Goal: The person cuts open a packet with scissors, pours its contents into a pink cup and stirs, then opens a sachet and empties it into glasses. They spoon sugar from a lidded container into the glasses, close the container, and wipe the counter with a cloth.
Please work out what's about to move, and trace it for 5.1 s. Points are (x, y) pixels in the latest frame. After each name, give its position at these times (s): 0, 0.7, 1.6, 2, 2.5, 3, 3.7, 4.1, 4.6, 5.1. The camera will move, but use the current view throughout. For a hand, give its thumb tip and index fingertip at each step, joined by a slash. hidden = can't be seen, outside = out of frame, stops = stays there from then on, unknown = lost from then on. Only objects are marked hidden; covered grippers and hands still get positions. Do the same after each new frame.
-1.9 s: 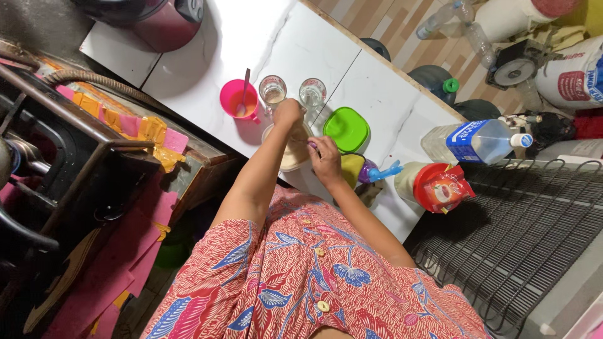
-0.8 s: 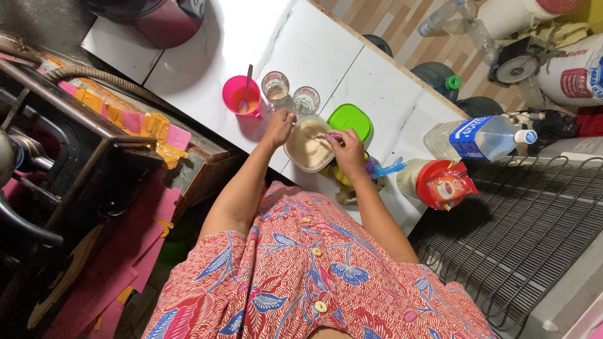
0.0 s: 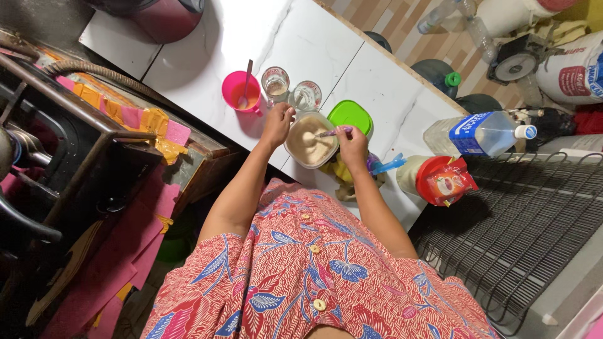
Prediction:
purple-handled spoon: (329, 134) (336, 125) (322, 97) (318, 113) (337, 128) (331, 134) (337, 127) (335, 105) (318, 106) (333, 115)
right hand: (338, 128)/(340, 128) (351, 118)/(350, 121) (332, 89)/(334, 91) (318, 117)/(318, 109) (349, 124)/(351, 123) (335, 132)/(338, 130) (352, 120)/(351, 122) (352, 97)/(352, 100) (315, 106)/(317, 102) (352, 109)/(352, 111)

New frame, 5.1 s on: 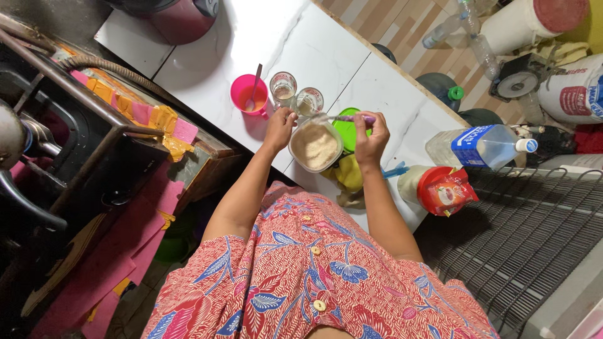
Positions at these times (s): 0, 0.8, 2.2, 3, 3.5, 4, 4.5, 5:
purple-handled spoon: (339, 119) (338, 134) (329, 108) (340, 135) (329, 137) (337, 140) (336, 134) (341, 131)
pink cup with a metal spoon: (250, 94) (250, 94) (250, 94) (250, 94) (250, 97) (246, 97) (254, 111) (268, 113)
left hand: (294, 114)/(294, 114) (293, 114)/(294, 116) (294, 114)/(295, 116) (303, 115)/(305, 116) (269, 122)/(257, 125) (263, 109)/(268, 111) (265, 136)/(269, 137) (277, 137)/(280, 137)
right hand: (358, 114)/(358, 116) (350, 127)/(351, 129) (335, 112)/(337, 107) (346, 133)/(348, 131) (329, 141)/(331, 136) (341, 136)/(344, 135) (351, 128)/(351, 130) (357, 123)/(357, 125)

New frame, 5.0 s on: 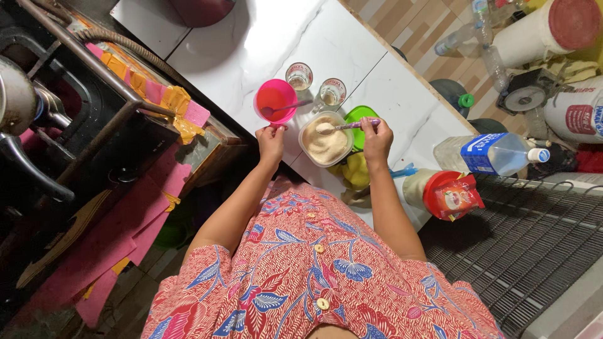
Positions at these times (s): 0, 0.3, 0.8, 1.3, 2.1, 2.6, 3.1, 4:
purple-handled spoon: (348, 125) (345, 119) (289, 108) (338, 113) (326, 136) stops
pink cup with a metal spoon: (276, 102) (278, 104) (281, 103) (265, 98) (258, 86) stops
left hand: (282, 127)/(285, 128) (290, 129)/(290, 131) (290, 130)/(291, 130) (273, 125)/(278, 127) (265, 106)/(269, 109) (296, 125)/(294, 125) (305, 123)/(306, 121) (306, 124)/(306, 121)
right hand: (365, 118)/(364, 121) (362, 112)/(361, 114) (295, 119)/(291, 109) (355, 111)/(354, 109) (341, 144)/(332, 134) (341, 141)/(335, 136) (340, 138)/(339, 137) (335, 139)/(335, 133)

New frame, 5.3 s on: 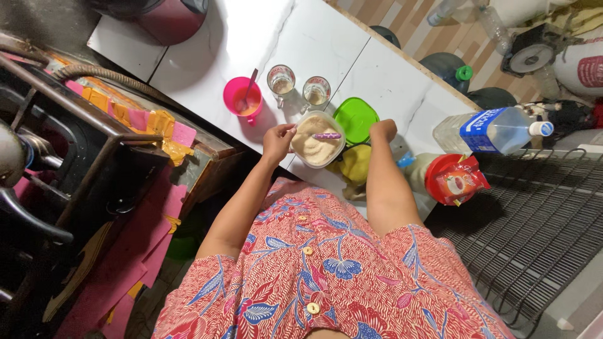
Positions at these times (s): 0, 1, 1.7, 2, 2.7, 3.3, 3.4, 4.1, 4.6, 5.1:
clear plastic sugar container: (318, 139) (306, 136) (314, 140) (314, 142) (313, 140) (309, 137) (310, 138) (313, 135) (326, 188) (387, 226)
green container lid: (356, 121) (334, 119) (315, 134) (316, 137) (314, 136) (311, 132) (312, 132) (315, 128) (332, 186) (401, 232)
left hand: (295, 128)/(296, 125) (289, 125)/(292, 126) (296, 137)/(292, 128) (298, 138)/(291, 130) (301, 124)/(292, 118) (301, 148)/(283, 132) (302, 149)/(283, 132) (297, 135)/(287, 124) (313, 177)/(310, 172) (320, 187)/(322, 179)
right hand: (379, 124)/(380, 126) (319, 148)/(318, 140) (330, 129)/(344, 115) (330, 131)/(338, 126) (317, 117)/(325, 117) (319, 148)/(331, 138) (319, 147)/(334, 141) (334, 128)/(340, 122) (354, 176)/(355, 170) (426, 230)/(425, 222)

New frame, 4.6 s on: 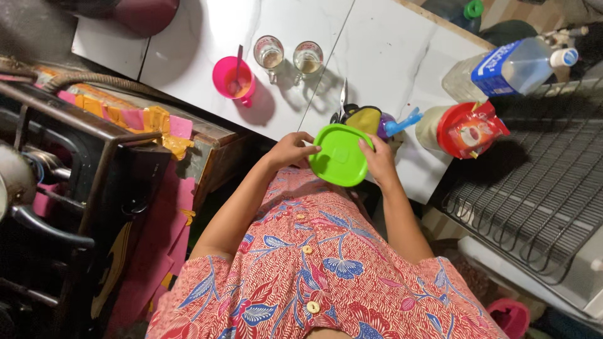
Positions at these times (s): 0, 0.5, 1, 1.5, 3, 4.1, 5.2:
clear plastic sugar container: (334, 158) (406, 189) (419, 177) (431, 164) stops
green container lid: (340, 155) (421, 193) (437, 182) (458, 171) stops
glass mug with red print: (269, 54) (269, 54) (269, 54) (269, 54) (271, 34) (275, 40) (275, 40)
glass mug with red print: (308, 58) (308, 58) (308, 58) (308, 58) (291, 49) (305, 38) (305, 38)
black-handled scissors: (343, 102) (343, 102) (343, 102) (343, 102) (343, 102) (343, 102) (374, 88)
yellow and dark gray cloth: (364, 121) (364, 121) (364, 121) (364, 121) (364, 121) (364, 121) (350, 129)
left hand: (317, 149)/(314, 144) (326, 158)/(329, 149) (316, 152)/(316, 146) (302, 128)/(297, 121) (271, 59)/(270, 61) (245, 55)/(243, 58) (344, 139)/(348, 116)
right hand: (360, 141)/(360, 135) (445, 186)/(442, 178) (455, 179)/(466, 176) (350, 117)/(358, 99) (299, 63)/(290, 23) (306, 77)/(313, 42) (373, 105)/(384, 87)

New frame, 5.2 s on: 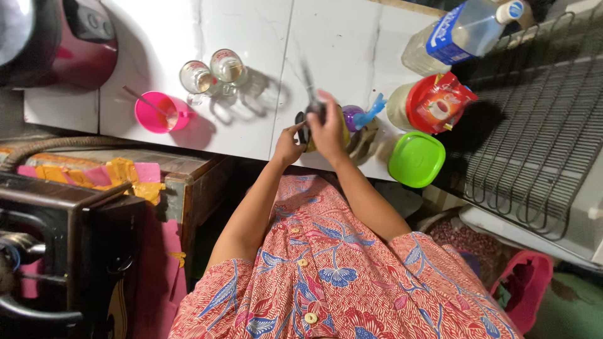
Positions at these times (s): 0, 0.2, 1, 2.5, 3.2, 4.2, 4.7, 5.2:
black-handled scissors: (312, 96) (422, 93) (419, 157) (425, 160) stops
yellow and dark gray cloth: (309, 135) (326, 128) (326, 129) (295, 133) (293, 100) (266, 88) (266, 101) (271, 100)
left hand: (304, 147)/(302, 123) (315, 148)/(313, 133) (318, 149)/(317, 138) (283, 134)/(289, 129) (263, 141)/(252, 110) (240, 89)/(249, 97) (254, 114)/(255, 101) (236, 100)/(244, 90)
right hand: (313, 115)/(318, 95) (404, 110)/(423, 97) (420, 172)/(429, 157) (301, 115)/(297, 91) (315, 91)/(310, 78) (277, 97)/(286, 88) (270, 118)/(255, 61) (273, 141)/(270, 122)

